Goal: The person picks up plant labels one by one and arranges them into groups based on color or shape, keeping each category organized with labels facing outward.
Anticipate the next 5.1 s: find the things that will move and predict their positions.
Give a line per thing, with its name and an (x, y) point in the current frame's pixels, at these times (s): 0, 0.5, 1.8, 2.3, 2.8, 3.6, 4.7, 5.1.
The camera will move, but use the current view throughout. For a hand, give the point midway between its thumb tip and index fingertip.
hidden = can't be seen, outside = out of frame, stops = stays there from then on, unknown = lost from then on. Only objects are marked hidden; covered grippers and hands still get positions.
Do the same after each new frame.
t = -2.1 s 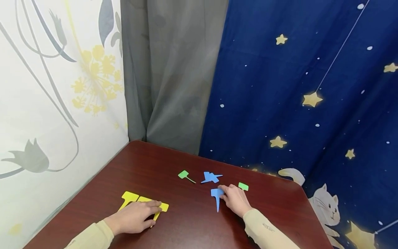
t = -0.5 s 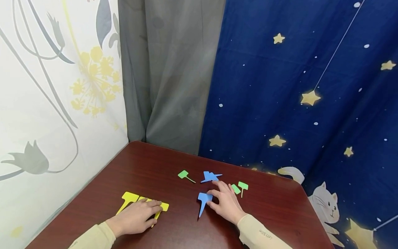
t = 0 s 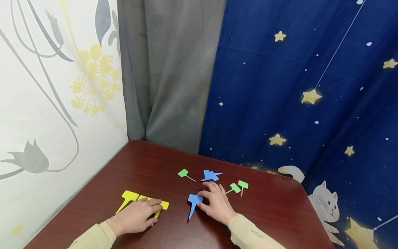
blue T-shaped plant label: (195, 201) (184, 203) (176, 208) (175, 208) (180, 208) stops
left hand: (156, 216) (157, 216) (157, 215) (161, 214) (166, 215) (174, 215) stops
right hand: (194, 200) (183, 202) (175, 209) (175, 208) (184, 197) (204, 177) stops

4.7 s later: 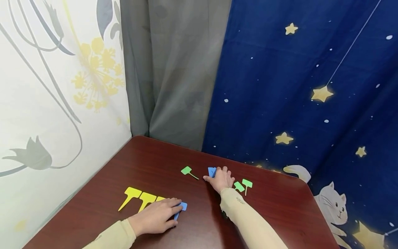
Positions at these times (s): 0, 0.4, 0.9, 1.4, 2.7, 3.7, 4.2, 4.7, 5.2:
blue T-shaped plant label: (214, 176) (213, 176) (212, 176) (211, 177) (212, 182) (202, 203) (195, 209) stops
right hand: (207, 174) (207, 174) (207, 173) (210, 176) (210, 182) (199, 204) (192, 210) stops

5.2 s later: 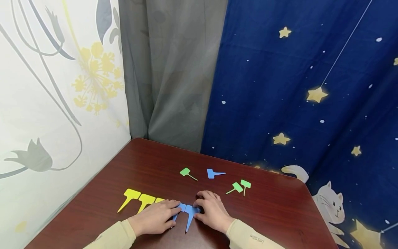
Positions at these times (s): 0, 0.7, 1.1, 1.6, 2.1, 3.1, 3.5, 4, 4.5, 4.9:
blue T-shaped plant label: (212, 174) (212, 174) (212, 174) (212, 173) (211, 178) (211, 179) (211, 180) (215, 181) stops
left hand: (175, 218) (179, 217) (187, 220) stops
right hand: (189, 213) (197, 196) (207, 181) (206, 180) (206, 182) (209, 181) (208, 182) (212, 181) stops

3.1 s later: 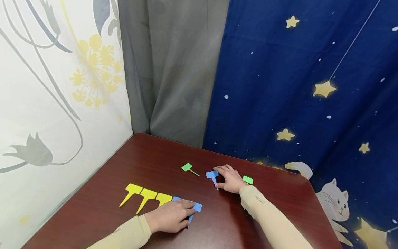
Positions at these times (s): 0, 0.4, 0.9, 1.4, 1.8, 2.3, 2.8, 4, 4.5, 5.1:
blue T-shaped plant label: (213, 176) (213, 176) (217, 178) (216, 179) (215, 180) (217, 183) (217, 191) (210, 212) stops
right hand: (210, 177) (210, 178) (213, 177) (215, 178) (214, 180) (217, 183) (217, 192) (208, 213) (207, 213) (202, 180)

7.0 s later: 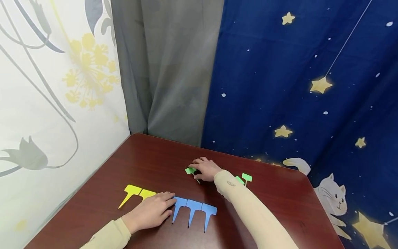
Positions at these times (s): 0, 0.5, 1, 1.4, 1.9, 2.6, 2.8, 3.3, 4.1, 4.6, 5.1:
green thin-stemmed plant label: (191, 171) (192, 170) (196, 172) (197, 173) (201, 173) (216, 184) (219, 193) (226, 210) (223, 216) stops
left hand: (170, 208) (175, 211) (174, 214) (174, 215) (174, 215) (184, 212) (190, 212) (203, 219) (208, 225) stops
right hand: (187, 172) (189, 173) (192, 172) (194, 173) (199, 174) (214, 186) (217, 194) (224, 212) (221, 218) (223, 211) (233, 183)

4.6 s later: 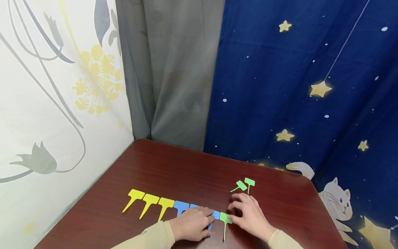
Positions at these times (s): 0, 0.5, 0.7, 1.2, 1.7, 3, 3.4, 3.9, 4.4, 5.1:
green thin-stemmed plant label: (241, 186) (241, 186) (240, 185) (239, 184) (239, 186) (237, 187) (242, 193) (242, 202) (239, 216) (239, 221)
right hand: (225, 214) (235, 187) (233, 185) (233, 188) (233, 187) (235, 188) (239, 194) (239, 203) (236, 218) (236, 223)

